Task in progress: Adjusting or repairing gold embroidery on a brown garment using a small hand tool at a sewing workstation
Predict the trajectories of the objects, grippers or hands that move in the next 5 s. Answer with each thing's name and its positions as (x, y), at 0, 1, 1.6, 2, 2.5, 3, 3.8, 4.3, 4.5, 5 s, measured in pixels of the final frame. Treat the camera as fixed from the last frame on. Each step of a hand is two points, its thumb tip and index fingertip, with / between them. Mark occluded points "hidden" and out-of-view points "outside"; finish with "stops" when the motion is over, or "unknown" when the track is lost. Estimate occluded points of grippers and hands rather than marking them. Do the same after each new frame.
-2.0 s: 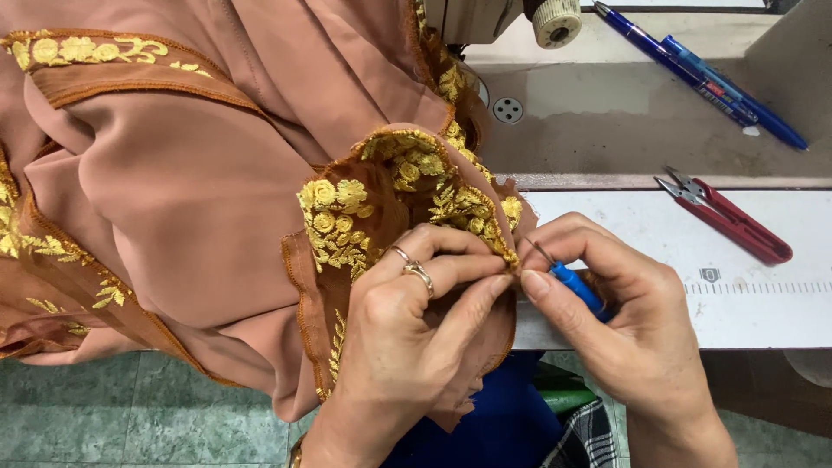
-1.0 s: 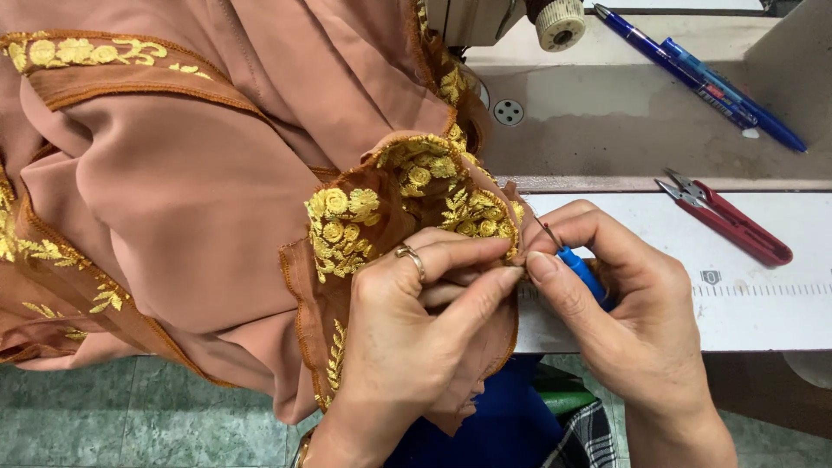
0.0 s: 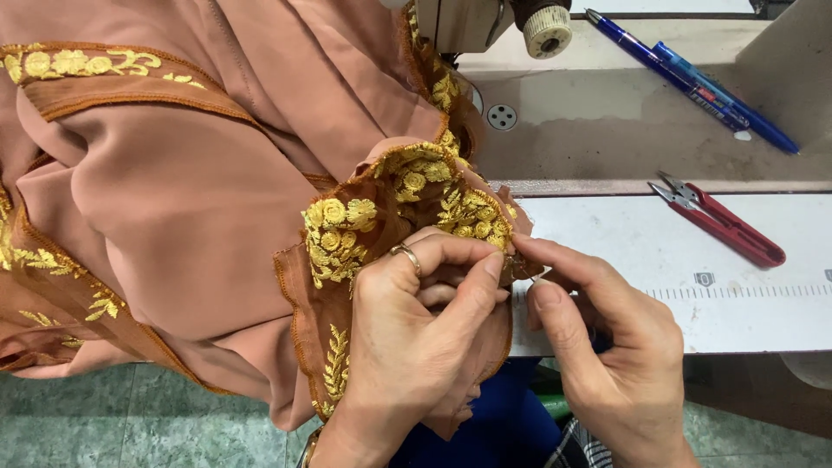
blue-handled seam ripper: (578, 316) (580, 319) (599, 280) (588, 281) (591, 279) (603, 331) (592, 271) (601, 329) (603, 324) (598, 320)
left hand: (497, 261)/(501, 261) (501, 272)/(509, 272) (506, 269)/(505, 275) (509, 269)/(506, 271) (511, 270)/(508, 278) (509, 265)/(506, 277) (513, 276)/(510, 284) (507, 264)/(506, 278) stops
right hand: (542, 289)/(528, 244) (536, 286)/(524, 249) (548, 270)/(548, 247) (535, 269)/(541, 262) (539, 266)/(546, 259) (571, 325)/(548, 280) (543, 258)/(543, 253) (551, 296)/(528, 266) (550, 293)/(530, 253) (547, 292)/(534, 259)

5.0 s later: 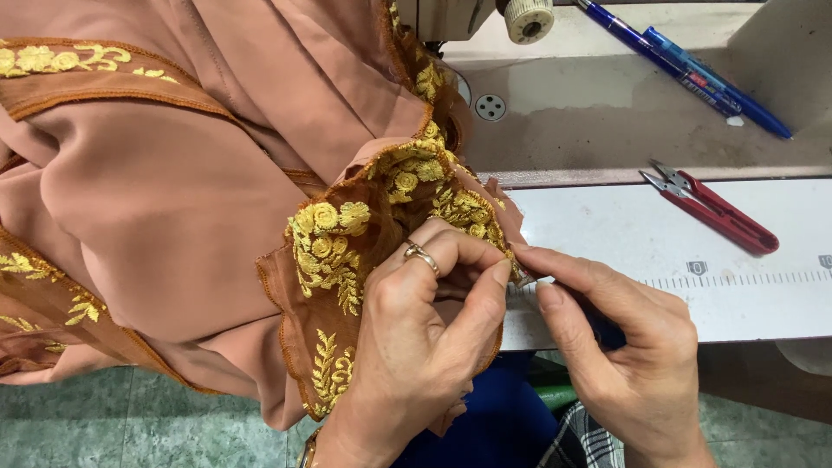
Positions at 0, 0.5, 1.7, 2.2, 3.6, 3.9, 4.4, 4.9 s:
blue-handled seam ripper: (594, 319) (592, 317) (589, 315) (588, 319) (591, 293) (587, 301) (588, 292) (585, 288)
left hand: (502, 266)/(501, 280) (502, 267)/(502, 280) (507, 273)/(509, 283) (510, 277)/(505, 294) (496, 286)/(500, 291) (502, 290)/(503, 275) (498, 290)/(501, 283) (496, 294)/(499, 291)
right hand: (542, 291)/(528, 257) (542, 287)/(526, 257) (543, 285)/(532, 260) (544, 290)/(522, 256) (540, 277)/(544, 268) (532, 283)/(535, 274) stops

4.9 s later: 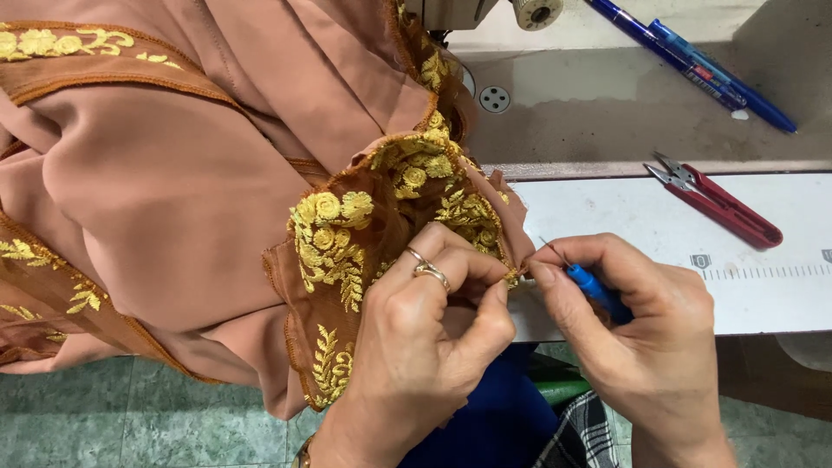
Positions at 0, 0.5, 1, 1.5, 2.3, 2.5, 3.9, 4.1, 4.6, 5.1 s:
blue-handled seam ripper: (588, 283) (583, 284) (603, 362) (593, 325) (585, 312) (583, 312) (608, 275) (596, 295) (582, 294) (616, 300)
left hand: (499, 288)/(502, 286) (500, 290)/(501, 291) (489, 276)/(497, 289) (491, 270)/(494, 286) (490, 271)/(492, 287) (490, 272)/(492, 285) (496, 272)/(496, 282) (498, 277)/(500, 279) (506, 281)/(508, 283) (497, 284)/(494, 288)
right hand: (539, 271)/(540, 269) (534, 272)/(535, 270) (544, 324)/(507, 300) (539, 289)/(516, 262) (528, 287)/(506, 256) (528, 288)/(506, 256) (560, 255)/(561, 232) (527, 286)/(527, 249) (538, 277)/(538, 269) (571, 281)/(569, 261)

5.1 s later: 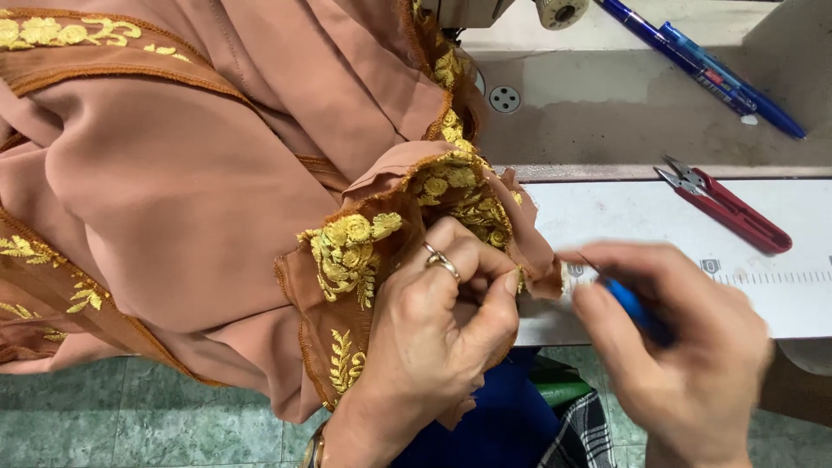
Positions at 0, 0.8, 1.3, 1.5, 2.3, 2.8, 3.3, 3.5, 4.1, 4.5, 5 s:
blue-handled seam ripper: (624, 299) (586, 309) (576, 284) (585, 291) (605, 311) (598, 310) (596, 316) (581, 314) (596, 303) (594, 288) (595, 291)
left hand: (507, 282)/(503, 286) (517, 274)/(518, 281) (506, 278)/(503, 291) (502, 274)/(501, 288) (505, 273)/(505, 285) (506, 276)/(505, 288) (502, 279)/(507, 297) (508, 291)/(507, 307) (516, 285)/(516, 285) (508, 285)/(503, 293) (516, 272)/(511, 269)
right hand: (579, 280)/(577, 260) (544, 289)/(538, 272) (531, 270)/(535, 256) (535, 274)/(520, 255) (549, 289)/(519, 256) (545, 288)/(523, 261) (539, 292)/(525, 265) (523, 279)/(527, 288) (536, 290)/(534, 264) (544, 275)/(548, 274) (541, 274)/(543, 266)

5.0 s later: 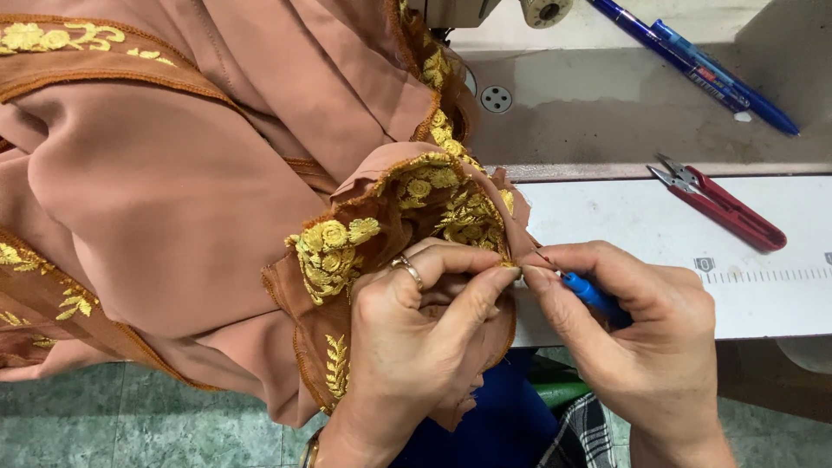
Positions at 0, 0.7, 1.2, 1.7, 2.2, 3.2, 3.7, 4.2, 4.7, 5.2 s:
blue-handled seam ripper: (585, 291) (584, 287) (576, 284) (578, 279) (588, 323) (583, 318) (581, 321) (582, 328) stops
left hand: (506, 273)/(501, 270) (497, 274)/(495, 268) (501, 275)/(491, 275) (494, 274)/(489, 287) (493, 270)/(490, 285) (493, 271)/(492, 283) (493, 272)/(490, 280) (491, 272)/(491, 281) stops
right hand: (532, 274)/(533, 266) (530, 272)/(536, 268) (527, 272)/(529, 267) (527, 265)/(529, 237) (535, 294)/(516, 256) (526, 289)/(509, 258) (525, 288)/(506, 257) (524, 290)/(508, 257) (525, 292)/(512, 260) (526, 295)/(513, 266)

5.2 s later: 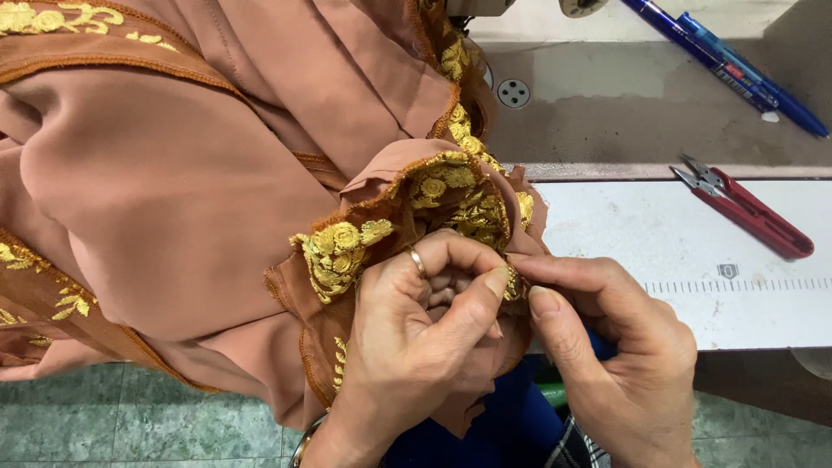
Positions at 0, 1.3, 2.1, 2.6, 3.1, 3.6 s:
blue-handled seam ripper: (594, 337) (597, 284) (600, 291) (601, 293) (595, 278) (623, 349)
left hand: (503, 276)/(502, 288) (507, 281)/(503, 286) (520, 281)/(508, 277) (517, 277)/(510, 281) (508, 279)/(500, 297) (503, 276)/(500, 298)
right hand: (538, 296)/(525, 266) (540, 269)/(539, 262) (542, 274)/(544, 269) (544, 275)/(542, 269) (538, 264)/(538, 250) (560, 308)/(533, 265)

